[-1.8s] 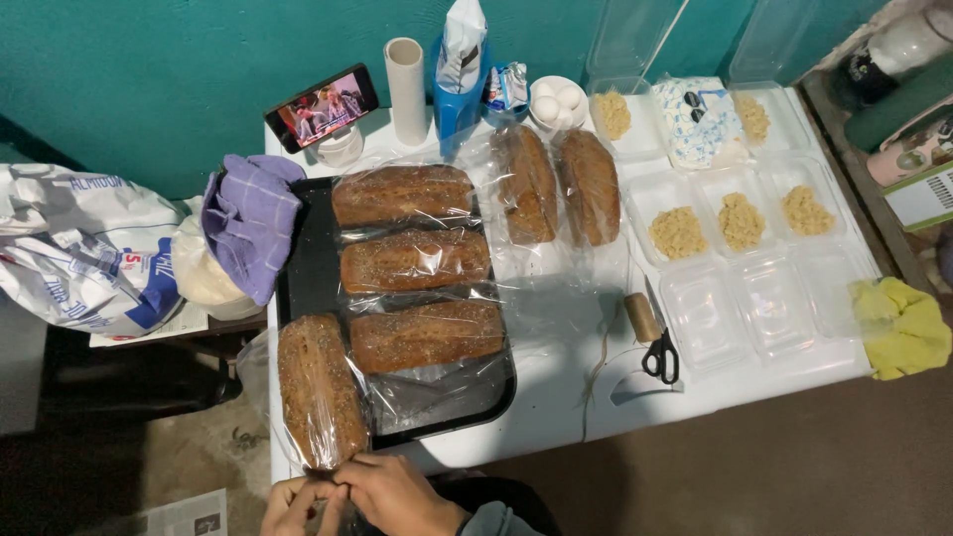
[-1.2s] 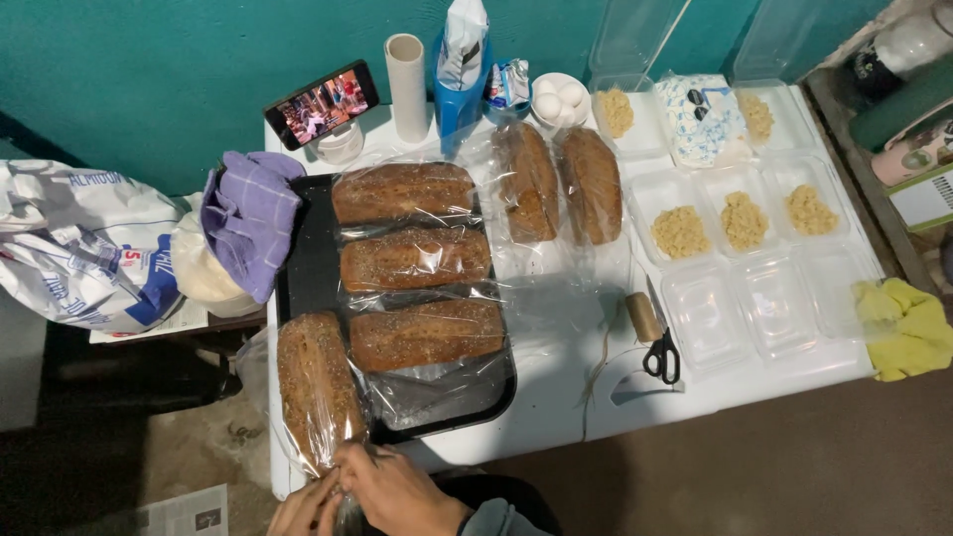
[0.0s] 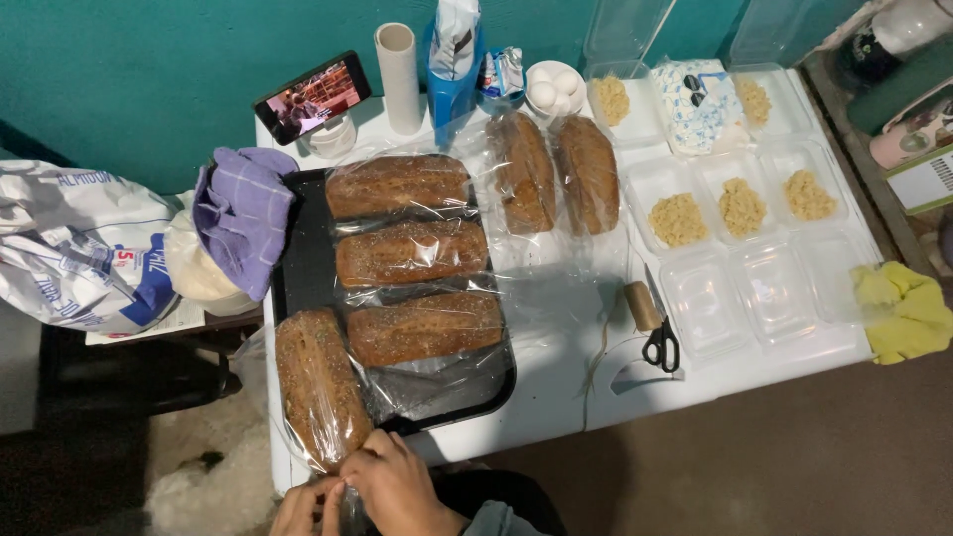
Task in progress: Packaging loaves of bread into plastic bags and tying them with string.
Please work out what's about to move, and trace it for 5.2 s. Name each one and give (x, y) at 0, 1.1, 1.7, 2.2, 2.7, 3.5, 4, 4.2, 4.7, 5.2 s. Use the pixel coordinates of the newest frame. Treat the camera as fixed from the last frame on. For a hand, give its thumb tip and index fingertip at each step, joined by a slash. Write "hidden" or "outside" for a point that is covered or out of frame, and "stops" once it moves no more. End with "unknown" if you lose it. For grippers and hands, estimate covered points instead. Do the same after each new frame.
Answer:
seeded bread loaf in clear plastic bag: (322, 387) (323, 389) (324, 389) (321, 388) (319, 388) (313, 379) (329, 395) (385, 383) (447, 346) (464, 300)
left hand: (337, 484)/(334, 481) (342, 483)/(339, 478) (344, 481)/(341, 480) (320, 483)/(316, 485) (308, 474)/(286, 466) (365, 422)/(266, 403) (334, 441)/(290, 397) (385, 445)/(347, 367) (452, 412)/(389, 322) (452, 387)/(404, 311)
right hand: (350, 479)/(350, 475) (360, 484)/(359, 483) (355, 483)/(363, 485) (369, 485)/(363, 474) (358, 464)/(370, 446) (363, 430)/(360, 415) (370, 398)/(371, 363) (417, 380)/(386, 361) (483, 335)/(444, 324) (500, 301)/(477, 283)

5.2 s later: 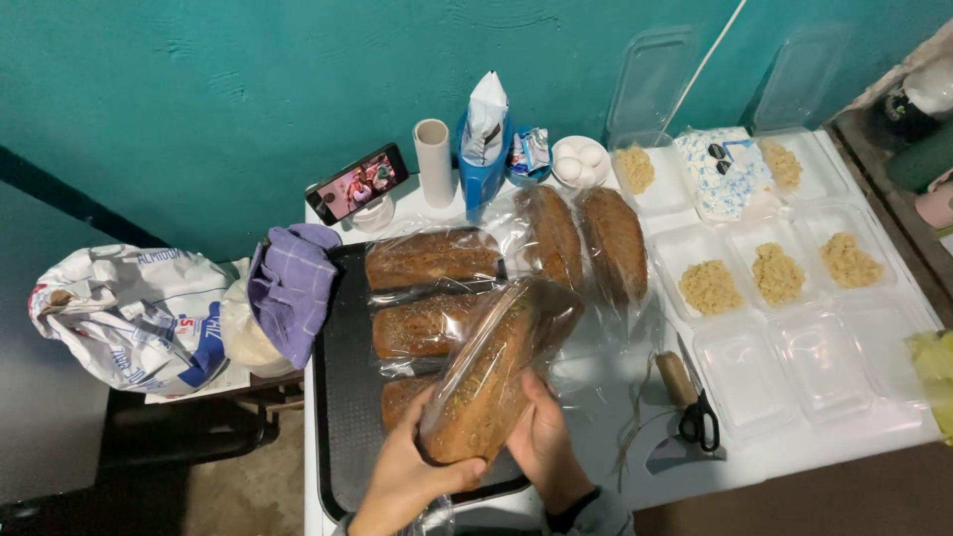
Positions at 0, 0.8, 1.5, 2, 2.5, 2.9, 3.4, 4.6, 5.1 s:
seeded bread loaf in clear plastic bag: (494, 372) (503, 365) (513, 372) (517, 395) (445, 386) (336, 391) (245, 433) (325, 315) (341, 291)
purple checked cloth: (295, 287) (295, 287) (295, 287) (295, 287) (295, 287) (295, 287) (277, 272) (257, 309) (257, 309)
left hand: (482, 466)/(436, 382) (457, 434)/(460, 361) (478, 460)/(442, 352) (471, 479)/(429, 382) (459, 474)/(388, 364) (349, 425)/(289, 369) (274, 472)/(183, 444) (347, 342)/(276, 303) (374, 325)/(299, 286)
right hand: (530, 374)/(508, 353) (550, 354)/(537, 325) (659, 369)/(564, 313) (627, 359)/(569, 325) (496, 333)/(453, 333) (391, 287)/(375, 286) (281, 285)/(273, 269) unknown

